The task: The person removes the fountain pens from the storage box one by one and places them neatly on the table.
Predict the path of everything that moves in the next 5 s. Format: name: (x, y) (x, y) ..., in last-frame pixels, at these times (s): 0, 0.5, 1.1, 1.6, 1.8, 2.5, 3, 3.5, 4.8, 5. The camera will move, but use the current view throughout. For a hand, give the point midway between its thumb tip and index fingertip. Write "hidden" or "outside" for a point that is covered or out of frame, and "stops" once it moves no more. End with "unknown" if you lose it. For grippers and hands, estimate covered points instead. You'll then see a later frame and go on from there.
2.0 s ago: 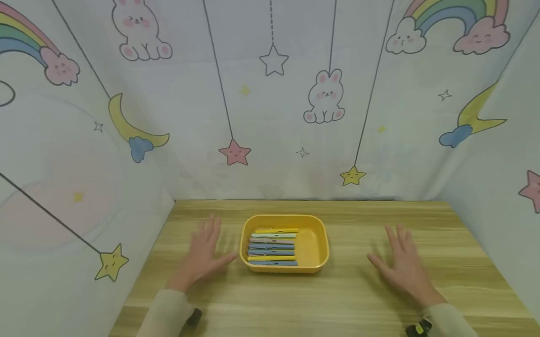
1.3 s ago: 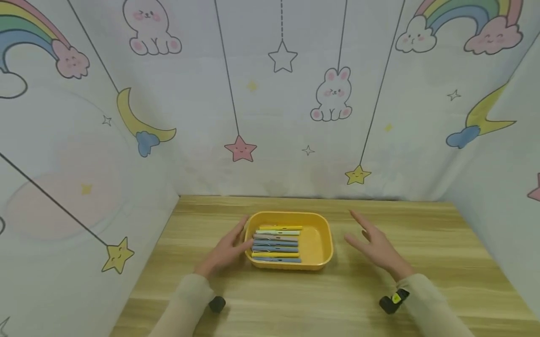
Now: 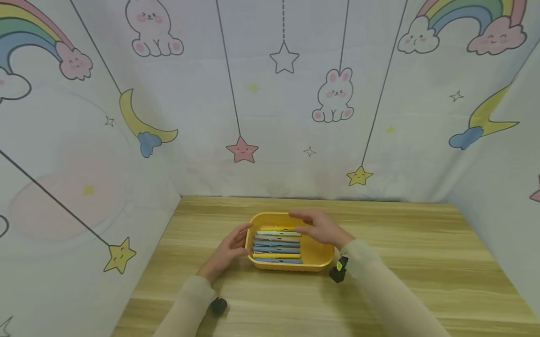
yellow fountain pen: (283, 228) (283, 228) (283, 228) (281, 228) (281, 228) (282, 229) (284, 229) (291, 227) (323, 222) (334, 220)
right hand: (287, 220) (284, 226) (286, 229) (292, 230) (291, 230) (294, 231) (296, 230) (293, 225) (326, 219) (337, 217)

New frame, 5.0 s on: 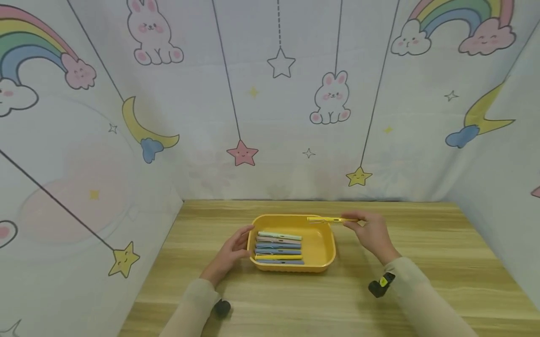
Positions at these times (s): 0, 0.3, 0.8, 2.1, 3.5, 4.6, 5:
yellow fountain pen: (333, 220) (351, 218) (362, 224) (359, 229) stops
right hand: (336, 218) (351, 216) (364, 223) (361, 226) (357, 216) (307, 212) (295, 218)

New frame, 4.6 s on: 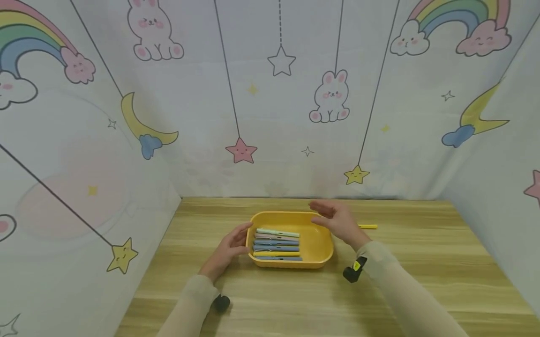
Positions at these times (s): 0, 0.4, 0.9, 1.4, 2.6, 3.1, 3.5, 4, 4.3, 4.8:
right hand: (306, 210) (294, 216) (289, 219) (286, 222) (285, 230) (284, 232) (284, 231) (284, 227) (283, 225) (288, 220)

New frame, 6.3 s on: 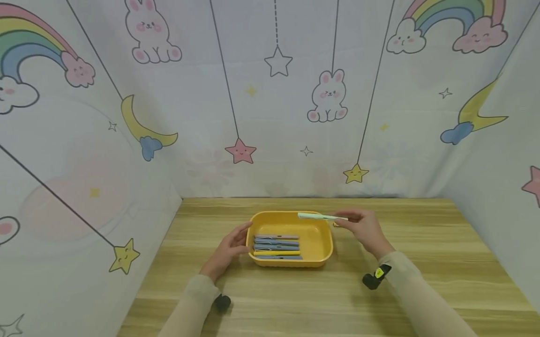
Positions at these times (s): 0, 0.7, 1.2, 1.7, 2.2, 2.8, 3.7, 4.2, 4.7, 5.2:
pale green fountain pen: (323, 217) (351, 218) (357, 226) (355, 235) (355, 235) (355, 236) (357, 234) (357, 234) (357, 234) (353, 237)
right hand: (329, 215) (357, 216) (363, 223) (362, 229) (363, 231) (361, 233) (361, 231) (361, 231) (361, 230) (363, 226)

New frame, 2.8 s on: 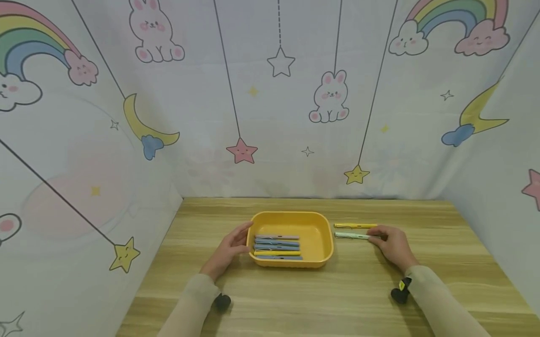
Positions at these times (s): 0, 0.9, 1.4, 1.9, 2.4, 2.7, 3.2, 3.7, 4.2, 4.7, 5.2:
right hand: (361, 234) (361, 232) (361, 232) (362, 231) (364, 227) (357, 222) (333, 217) (308, 212) (290, 216) (285, 221) (282, 228)

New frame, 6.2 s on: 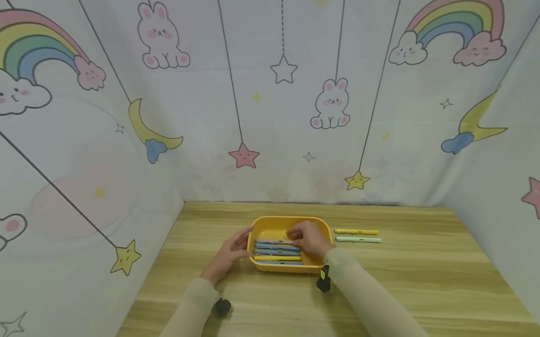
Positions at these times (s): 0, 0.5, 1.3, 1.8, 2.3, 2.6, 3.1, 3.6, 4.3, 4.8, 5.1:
pale pink fountain pen: (278, 242) (279, 241) (282, 240) (284, 237) (288, 230) (294, 229) (311, 226) (332, 223) (348, 228) (363, 232) (364, 239)
right hand: (284, 237) (284, 238) (285, 234) (286, 231) (293, 226) (299, 226) (316, 224) (336, 220) (353, 226) (368, 230) (369, 235)

